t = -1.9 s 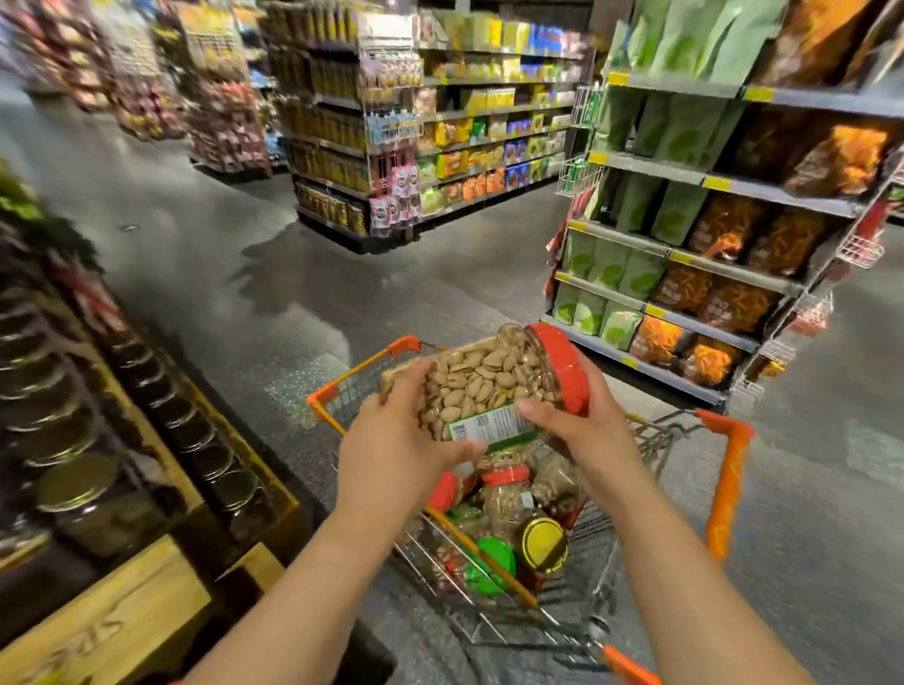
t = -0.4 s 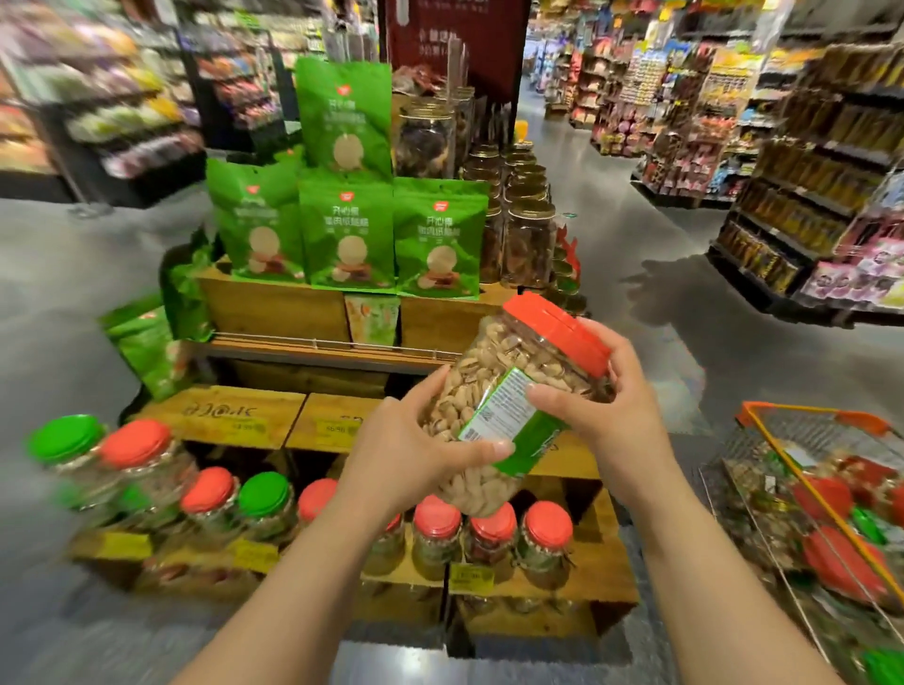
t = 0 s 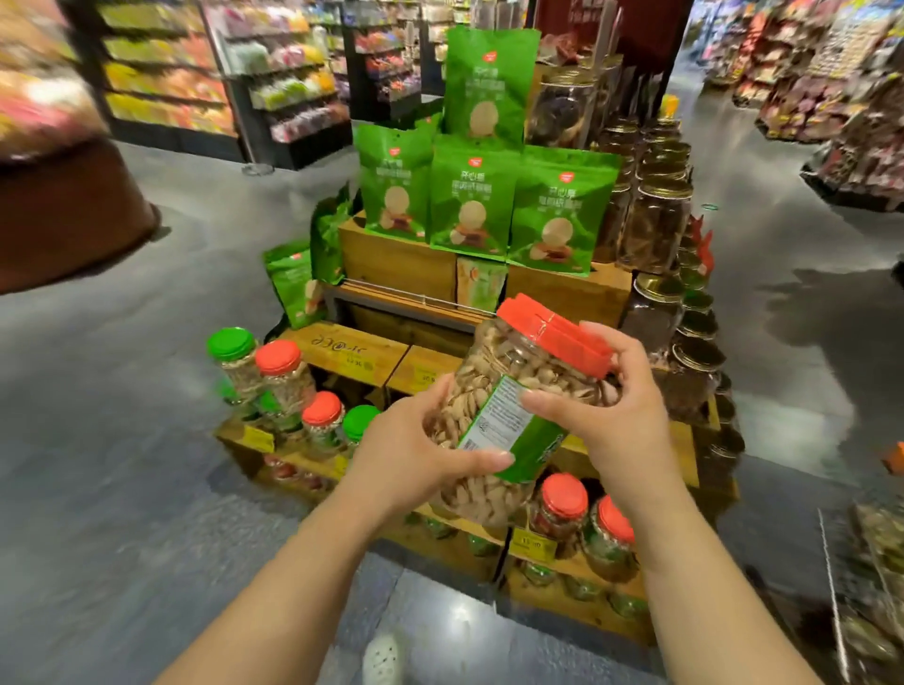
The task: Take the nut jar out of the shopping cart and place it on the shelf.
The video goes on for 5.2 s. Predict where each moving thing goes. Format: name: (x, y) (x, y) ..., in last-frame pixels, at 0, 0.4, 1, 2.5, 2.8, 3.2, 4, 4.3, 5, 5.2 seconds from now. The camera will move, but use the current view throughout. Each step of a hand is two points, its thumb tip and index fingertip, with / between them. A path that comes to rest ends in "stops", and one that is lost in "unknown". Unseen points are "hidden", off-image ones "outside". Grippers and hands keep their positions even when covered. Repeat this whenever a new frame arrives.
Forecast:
pistachio jar with red lid and green label: (516, 410) (316, 420) (38, 365) (309, 291) (316, 324) (325, 356) (321, 366) (315, 358) (275, 316) hidden
left hand: (513, 464)/(455, 364) (373, 455)/(324, 341) (153, 415)/(139, 307) (321, 342)/(301, 303) (325, 358)/(310, 343) (327, 399)/(313, 363) (321, 406)/(310, 374) (305, 401)/(303, 376) (324, 315)/(347, 298) (368, 321)/(397, 300)
right hand: (526, 403)/(575, 326) (333, 411)/(386, 310) (119, 309)/(215, 266) (325, 289)/(348, 290) (331, 325)/(352, 331) (330, 359)/(353, 364) (325, 368)/(348, 369) (328, 358)/(357, 361) (337, 315)/(364, 306) (381, 325)/(412, 316)

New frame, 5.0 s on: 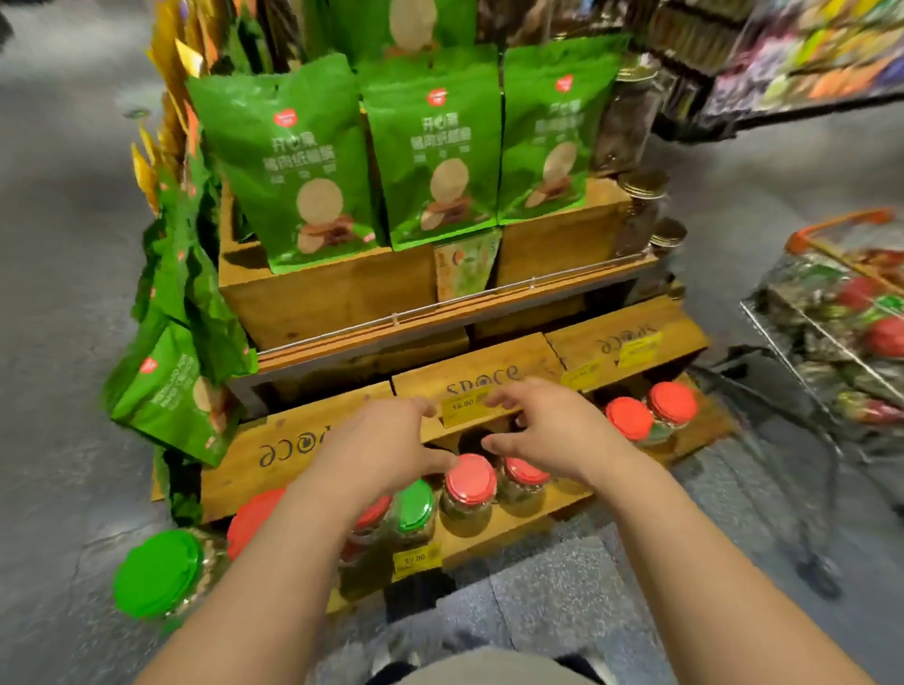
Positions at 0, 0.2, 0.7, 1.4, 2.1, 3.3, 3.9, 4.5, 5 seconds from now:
left hand: (463, 457)/(438, 400) (602, 430)/(568, 367) outside outside outside outside outside outside outside
right hand: (479, 442)/(482, 398) (619, 422)/(618, 377) outside outside outside outside outside outside outside

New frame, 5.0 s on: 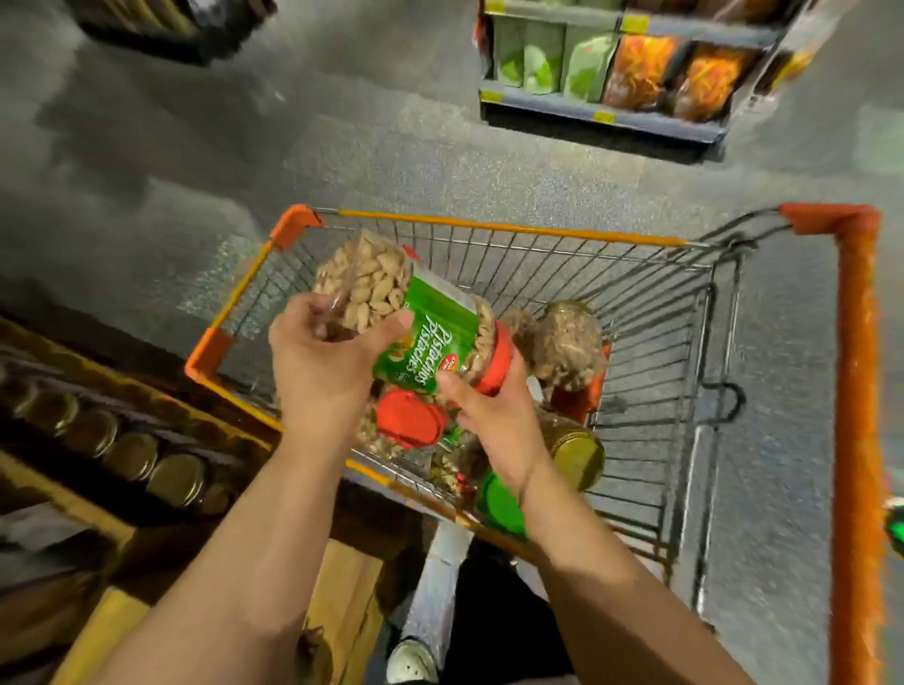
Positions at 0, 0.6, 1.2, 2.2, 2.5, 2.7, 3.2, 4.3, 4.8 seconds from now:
pistachio jar with red lid and green label: (412, 319) outside hidden hidden hidden hidden hidden hidden outside
right hand: (429, 380)/(481, 332) outside unknown

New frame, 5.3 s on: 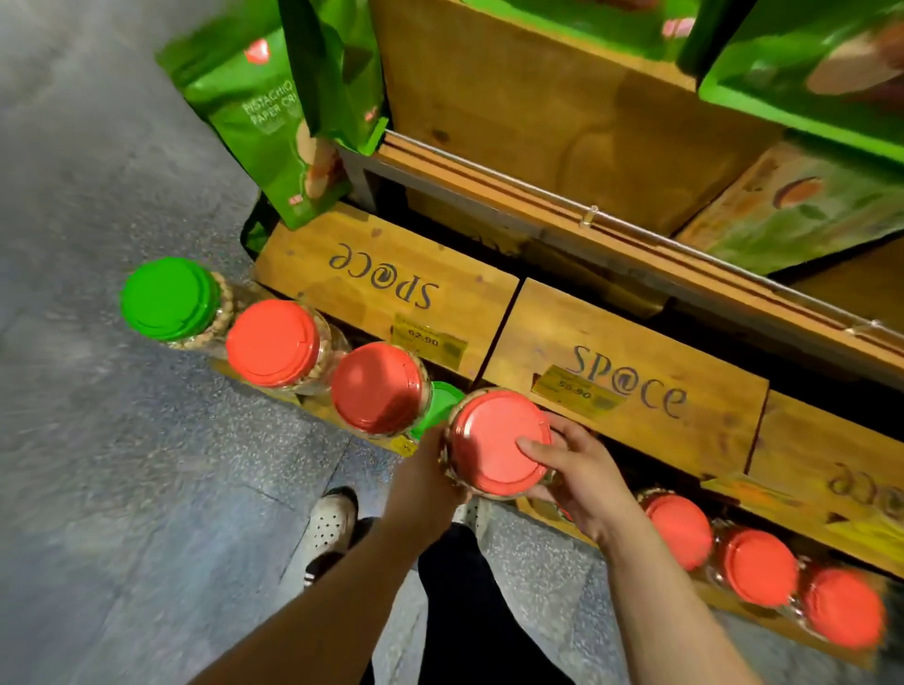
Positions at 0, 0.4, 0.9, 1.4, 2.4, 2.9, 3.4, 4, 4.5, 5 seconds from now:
left hand: (471, 479)/(465, 436) (462, 480)/(442, 426) (451, 482)/(434, 424) (463, 476)/(453, 418) unknown
right hand: (518, 449)/(527, 421) (500, 450)/(510, 415) (496, 430)/(526, 398) (520, 462)/(550, 424) outside unknown

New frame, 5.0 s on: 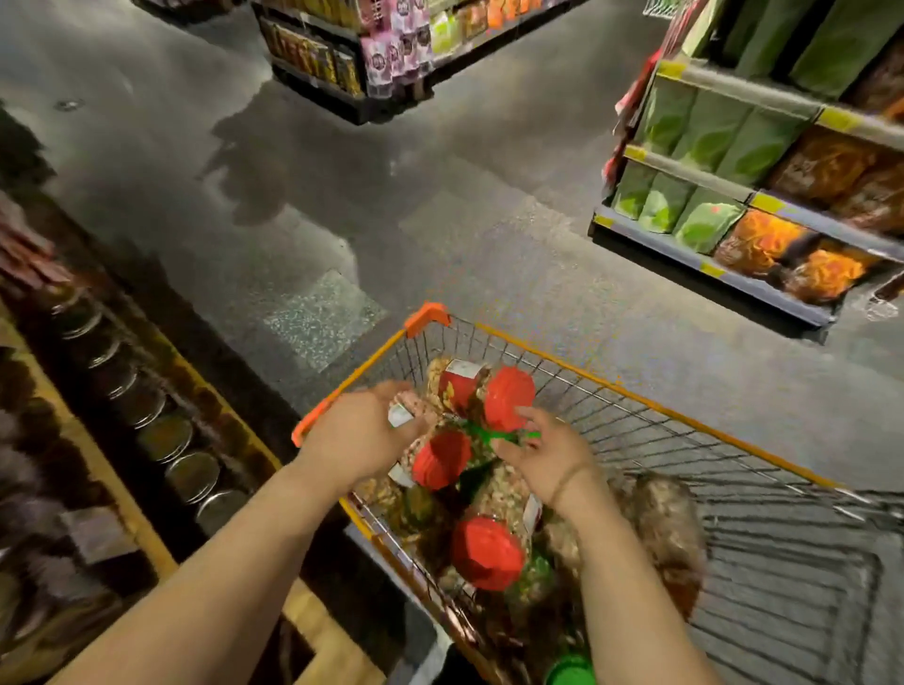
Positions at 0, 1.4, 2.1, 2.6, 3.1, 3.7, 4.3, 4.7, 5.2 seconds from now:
mixed nut jar with red lid and red label: (479, 393) (493, 392) outside hidden hidden hidden hidden hidden hidden
left hand: (440, 414)/(409, 385) (470, 360)/(439, 369) outside/(212, 607) unknown
right hand: (486, 448)/(508, 415) (501, 419)/(556, 372) outside/(376, 629) unknown

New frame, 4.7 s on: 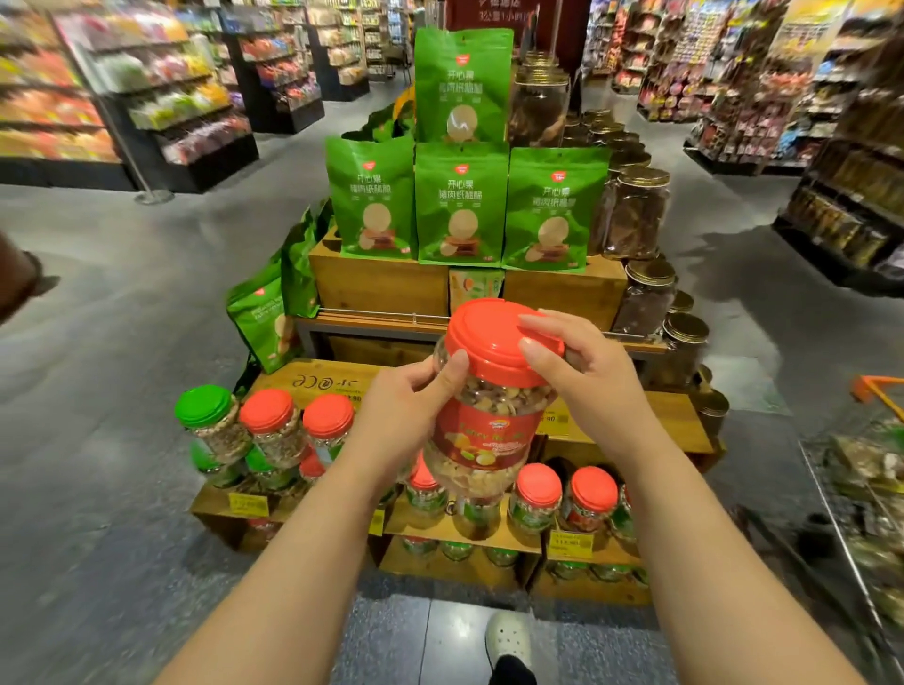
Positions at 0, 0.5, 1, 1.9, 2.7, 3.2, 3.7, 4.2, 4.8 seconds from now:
mixed nut jar with red lid and red label: (489, 400) (521, 332) (484, 353) (461, 422) (452, 431) (455, 419) hidden hidden hidden
left hand: (467, 351)/(483, 363) (510, 297)/(516, 318) (478, 336)/(468, 354) (460, 425)/(444, 411) (456, 424)/(441, 423) (461, 421)/(436, 412) (537, 355)/(522, 337) (735, 428)/(729, 393) outside
right hand: (518, 337)/(515, 316) (534, 298)/(553, 272) (490, 345)/(492, 322) (465, 419)/(482, 407) (460, 439)/(470, 420) (477, 419)/(494, 410) (557, 394)/(577, 381) (747, 471)/(786, 447) outside

